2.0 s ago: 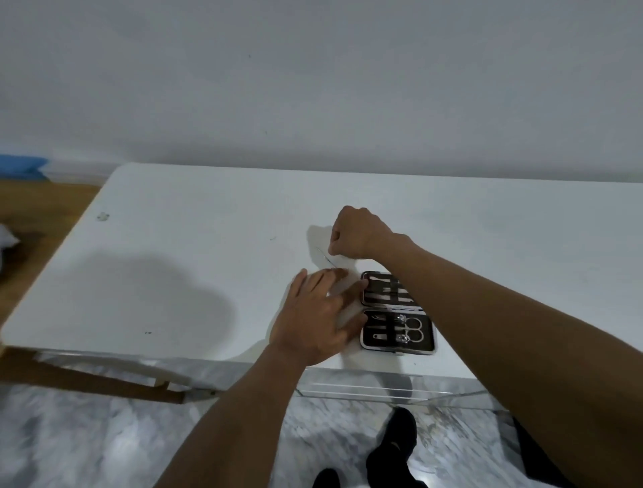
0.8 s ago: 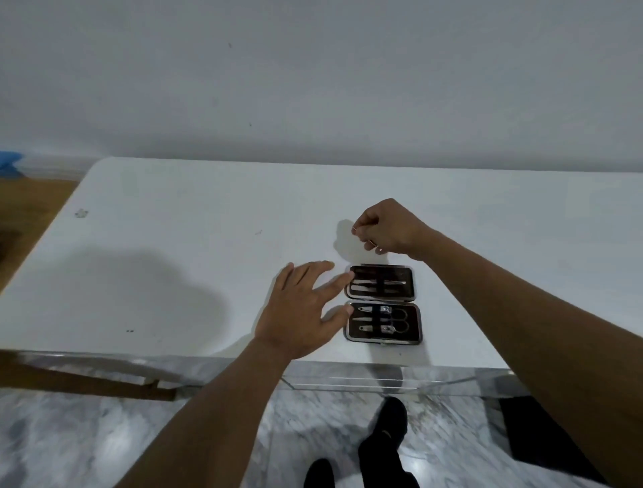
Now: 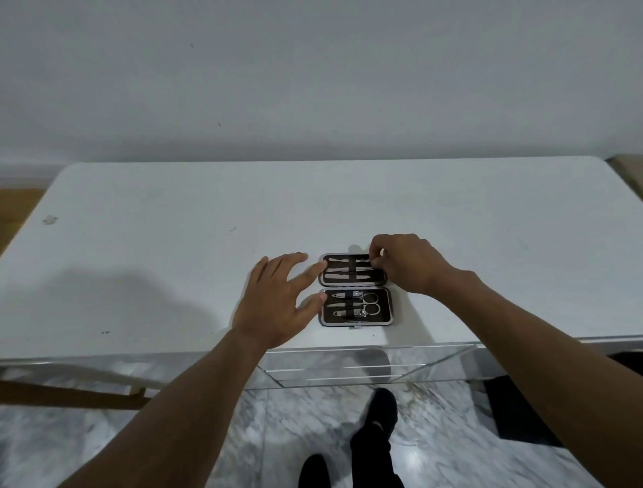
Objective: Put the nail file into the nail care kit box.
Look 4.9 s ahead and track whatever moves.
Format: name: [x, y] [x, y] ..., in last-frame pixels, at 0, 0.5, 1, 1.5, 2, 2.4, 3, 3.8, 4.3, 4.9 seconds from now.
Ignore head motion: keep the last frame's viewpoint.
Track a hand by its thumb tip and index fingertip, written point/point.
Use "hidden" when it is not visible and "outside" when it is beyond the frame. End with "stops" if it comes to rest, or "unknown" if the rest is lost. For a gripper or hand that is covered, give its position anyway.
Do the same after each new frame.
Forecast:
small metal nail file: [368, 262] [369, 262] [365, 262] [361, 261] [356, 261] [349, 262] [348, 262] hidden hidden hidden
brown checkered nail care kit box: [356, 289] [356, 289] [356, 289] [356, 289] [356, 289] [356, 289] [356, 289] [352, 277] [347, 268] [350, 283]
left hand: [319, 292]/[319, 261] [319, 290]/[319, 260] [319, 291]/[319, 260] [319, 291]/[320, 260] [319, 291]/[319, 260] [319, 290]/[319, 260] [319, 291]/[320, 260] [321, 274]/[316, 268] [314, 276]/[318, 254] [322, 271]/[327, 271]
right hand: [376, 258]/[373, 260] [386, 261]/[381, 263] [381, 259]/[377, 263] [385, 260]/[374, 259] [383, 259]/[370, 259] [374, 259]/[359, 260] [371, 258]/[362, 256] [395, 273]/[385, 283] [383, 277]/[376, 256] [373, 272]/[377, 261]

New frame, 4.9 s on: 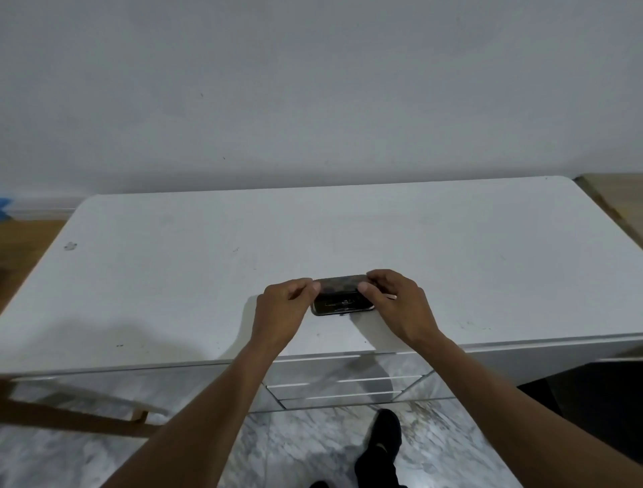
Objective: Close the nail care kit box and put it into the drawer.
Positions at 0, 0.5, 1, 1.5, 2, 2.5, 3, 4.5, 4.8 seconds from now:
brown checkered nail care kit box: [342, 294] [342, 296] [342, 295] [344, 296] [344, 296] [344, 296] [344, 296] [333, 302] [339, 309]
white drawer: [352, 368] [352, 368] [352, 368] [352, 368] [349, 369] [353, 383] [367, 451] [357, 469] [357, 469]
left hand: [316, 283]/[321, 283] [326, 310]/[314, 288] [327, 307]/[317, 292] [322, 319]/[314, 293] [324, 404]/[306, 365] [332, 435]/[303, 376] outside/[303, 468] [307, 335]/[294, 309] [306, 337]/[294, 314]
right hand: [362, 283]/[365, 273] [365, 301]/[365, 288] [366, 302]/[366, 290] [368, 323]/[377, 294] [368, 389]/[376, 348] [369, 399]/[384, 361] outside/[402, 451] [341, 317]/[340, 276] [342, 325]/[350, 295]

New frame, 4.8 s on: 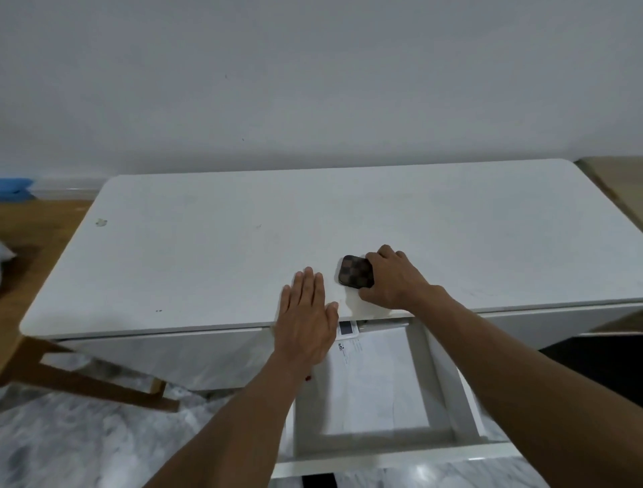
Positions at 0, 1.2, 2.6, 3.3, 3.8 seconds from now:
brown checkered nail care kit box: [364, 273] [371, 358] outside outside hidden
white drawer: [380, 415] [380, 415] [390, 426] [384, 394] [374, 346]
left hand: [330, 302]/[316, 284] [330, 306]/[314, 282] outside/[353, 446] [367, 456]/[343, 406] [361, 370]/[336, 336]
right hand: [363, 291]/[369, 265] [375, 376]/[373, 350] [425, 486]/[429, 433] [411, 459]/[426, 401] [395, 371]/[408, 331]

